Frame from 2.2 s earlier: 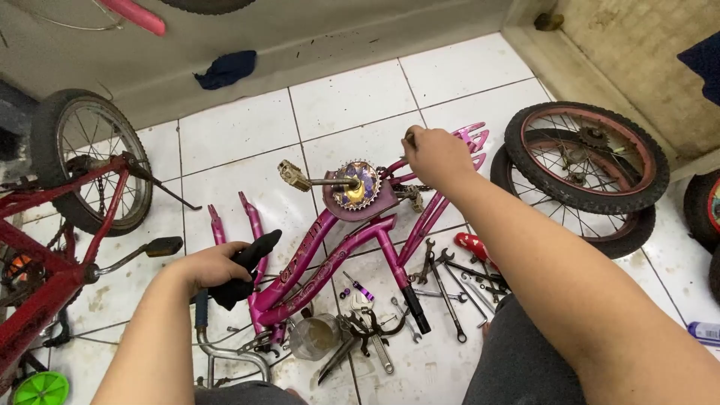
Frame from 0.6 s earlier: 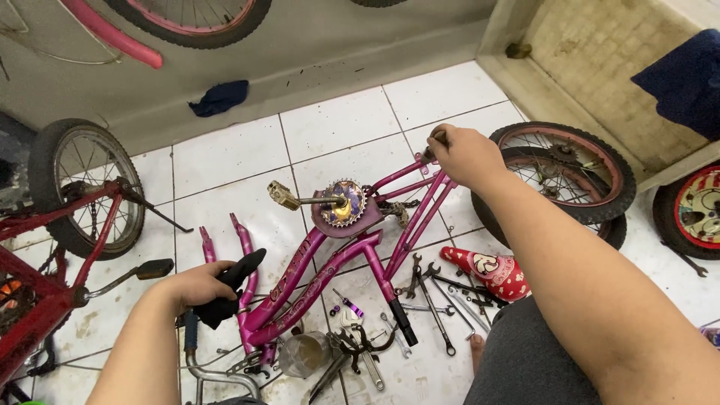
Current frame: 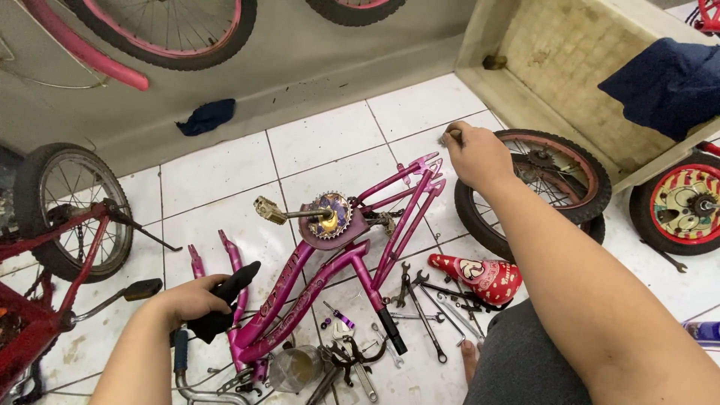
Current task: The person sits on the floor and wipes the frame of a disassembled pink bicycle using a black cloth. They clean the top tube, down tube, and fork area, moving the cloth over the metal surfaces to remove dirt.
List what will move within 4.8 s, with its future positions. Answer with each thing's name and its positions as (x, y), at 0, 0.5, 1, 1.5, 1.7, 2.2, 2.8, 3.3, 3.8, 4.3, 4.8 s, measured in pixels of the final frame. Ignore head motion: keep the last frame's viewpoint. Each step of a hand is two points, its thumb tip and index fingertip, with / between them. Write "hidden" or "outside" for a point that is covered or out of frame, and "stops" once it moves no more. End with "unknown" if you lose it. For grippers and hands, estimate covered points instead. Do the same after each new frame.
black cloth: (224, 300) (226, 300) (226, 298) (215, 306) stops
small cleaning brush: (453, 134) (448, 141) (398, 165) (355, 193) (343, 196) (336, 210) (323, 217) (318, 213) (329, 207) (335, 199) (313, 228)
left hand: (235, 319)/(238, 285) (237, 317)/(239, 284) (238, 317)/(240, 282) (229, 325)/(231, 291) (227, 324)/(229, 288) (225, 319)/(228, 287) (221, 321)/(225, 287) (216, 321)/(218, 288) stops
right hand: (448, 136)/(448, 133) (452, 136)/(451, 133) (400, 165)/(398, 162) (356, 197)/(354, 194) (344, 201)/(344, 196) (339, 215)/(339, 211) (323, 220)/(326, 217) (323, 221)/(328, 216) (336, 212)/(335, 204) (335, 201)/(336, 197) (323, 231)/(317, 226)

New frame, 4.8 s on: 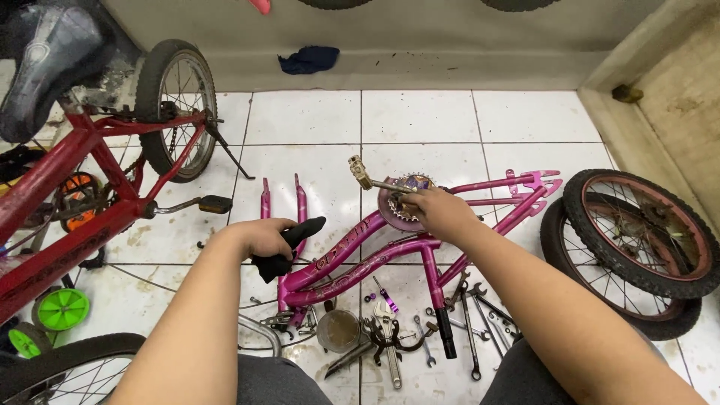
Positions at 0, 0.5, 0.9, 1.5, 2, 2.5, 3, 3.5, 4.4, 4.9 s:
black cloth: (285, 246) (282, 247) (272, 252) (259, 264) (258, 260) (300, 242) (433, 235) (506, 268) (455, 263) (454, 253)
small cleaning brush: (405, 205) (415, 203) (416, 202) (341, 297) (347, 328) (337, 329) stops
left hand: (292, 258)/(296, 227) (288, 258)/(293, 228) (281, 263)/(284, 232) (268, 273)/(269, 245) (262, 263)/(269, 245) (309, 250)/(311, 229) (437, 229)/(434, 211) (508, 279)/(504, 245) (443, 259)/(436, 257) (426, 278)/(410, 280)
right hand: (413, 211)/(405, 204) (422, 208)/(416, 200) (429, 213)/(419, 202) (335, 292)/(338, 289) (347, 342)/(343, 335) (362, 313)/(360, 304) (522, 247)/(479, 247) (517, 288)/(522, 272) (477, 284)/(494, 265) (445, 268)/(448, 249)

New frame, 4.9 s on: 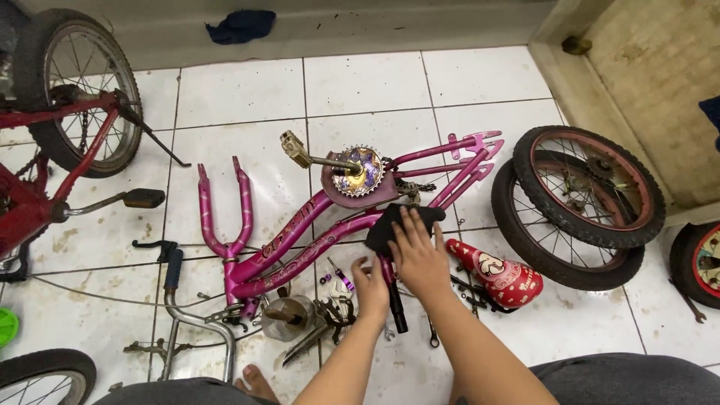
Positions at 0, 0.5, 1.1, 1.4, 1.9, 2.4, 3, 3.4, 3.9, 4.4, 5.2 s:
black cloth: (399, 226) (400, 229) (414, 210) (412, 217) (448, 182) (488, 160) (490, 142) (477, 150) (494, 139) (515, 154) (479, 144)
left hand: (375, 255)/(363, 257) (389, 263)/(382, 259) (394, 266)/(386, 258) (390, 261)/(382, 254) (388, 274)/(378, 267) (389, 274)/(382, 264) stops
right hand: (390, 243)/(394, 223) (386, 246)/(388, 231) (404, 224)/(430, 202) (404, 232)/(425, 214) (444, 191)/(460, 175) (492, 167)/(510, 155) (496, 148)/(496, 135) (480, 157)/(470, 147) (492, 144)/(489, 132) (544, 142)/(536, 146) (474, 153)/(472, 135)

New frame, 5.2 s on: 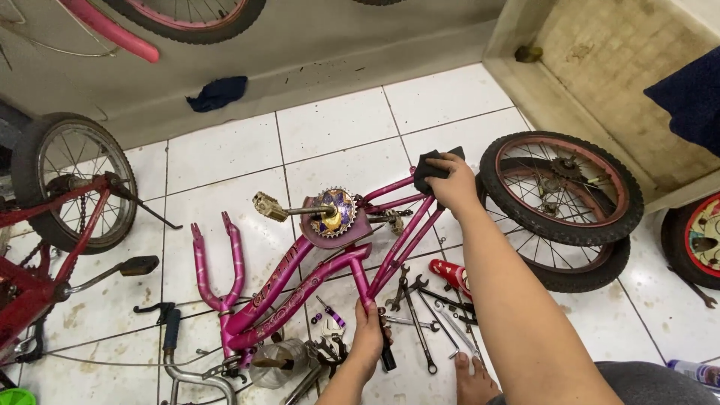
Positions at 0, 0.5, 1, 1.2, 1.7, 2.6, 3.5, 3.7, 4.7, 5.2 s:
black cloth: (433, 169) (433, 167) (432, 168) (432, 167) (430, 166) (429, 163) (454, 139) (433, 166) (402, 175) (395, 179)
right hand: (429, 178)/(426, 161) (421, 171)/(424, 158) (416, 184)/(419, 170) (414, 185)/(418, 169) (415, 185)/(419, 166) (416, 171)/(419, 162) (445, 145)/(443, 136) (406, 189)/(408, 168) (372, 196)/(377, 190) (366, 196)/(370, 197)

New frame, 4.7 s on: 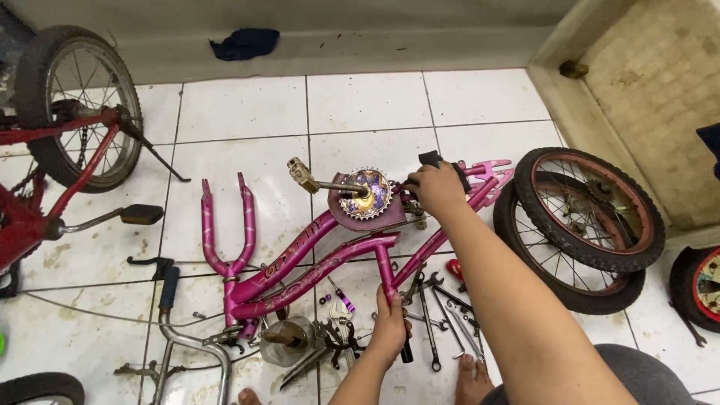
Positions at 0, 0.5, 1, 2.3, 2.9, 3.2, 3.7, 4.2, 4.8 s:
black cloth: (441, 170) (433, 172) (469, 158) (459, 223) (408, 276) (406, 278) (387, 268) (394, 273) (391, 264)
left hand: (395, 294)/(385, 280) (392, 294)/(383, 282) (394, 292)/(385, 281) (396, 292)/(387, 279) (399, 298)/(386, 283) (375, 289)/(382, 283) (360, 261)/(344, 260) (388, 271)/(370, 269) (391, 266)/(382, 270)
right hand: (406, 186)/(410, 180) (400, 184)/(401, 186) (441, 179)/(441, 168) (436, 232)/(440, 212) (400, 286)/(403, 257) (395, 285)/(396, 262) (391, 292)/(414, 255) (410, 306)/(424, 299) (395, 313)/(390, 323)

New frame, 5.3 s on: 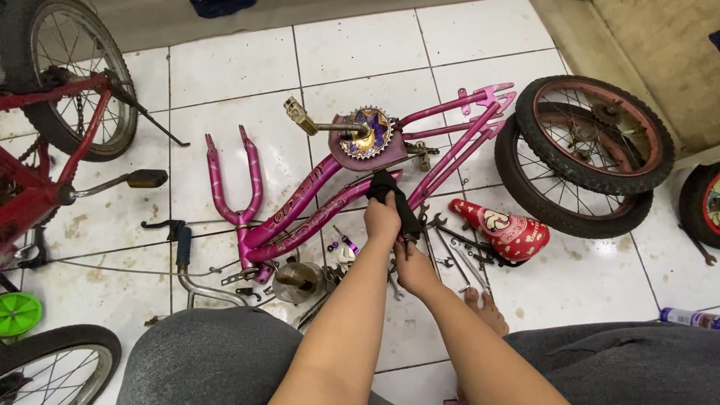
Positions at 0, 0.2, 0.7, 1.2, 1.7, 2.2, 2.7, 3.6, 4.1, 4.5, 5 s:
black cloth: (394, 202) (396, 211) (399, 203) (393, 215) (397, 201) (397, 198) (389, 216) (398, 200) (427, 202) (423, 198) (395, 203)
left hand: (390, 192)/(376, 202) (393, 205)/(380, 215) (379, 185)/(376, 202) (389, 204)/(389, 210) (395, 187)/(375, 198) (403, 178)/(374, 199) (386, 194)/(391, 214) (404, 191)/(374, 183) (416, 200)/(405, 189) (399, 177)/(390, 182) (384, 181)/(390, 184)
right hand: (395, 241)/(398, 259) (394, 247)/(394, 263) (396, 247)/(397, 261) (394, 248)/(397, 257) (398, 244)/(397, 256) (393, 244)/(401, 249) (395, 243)/(398, 257) (415, 218)/(419, 216) (444, 190)/(454, 182) (425, 186)/(424, 182) (415, 211)/(414, 215)

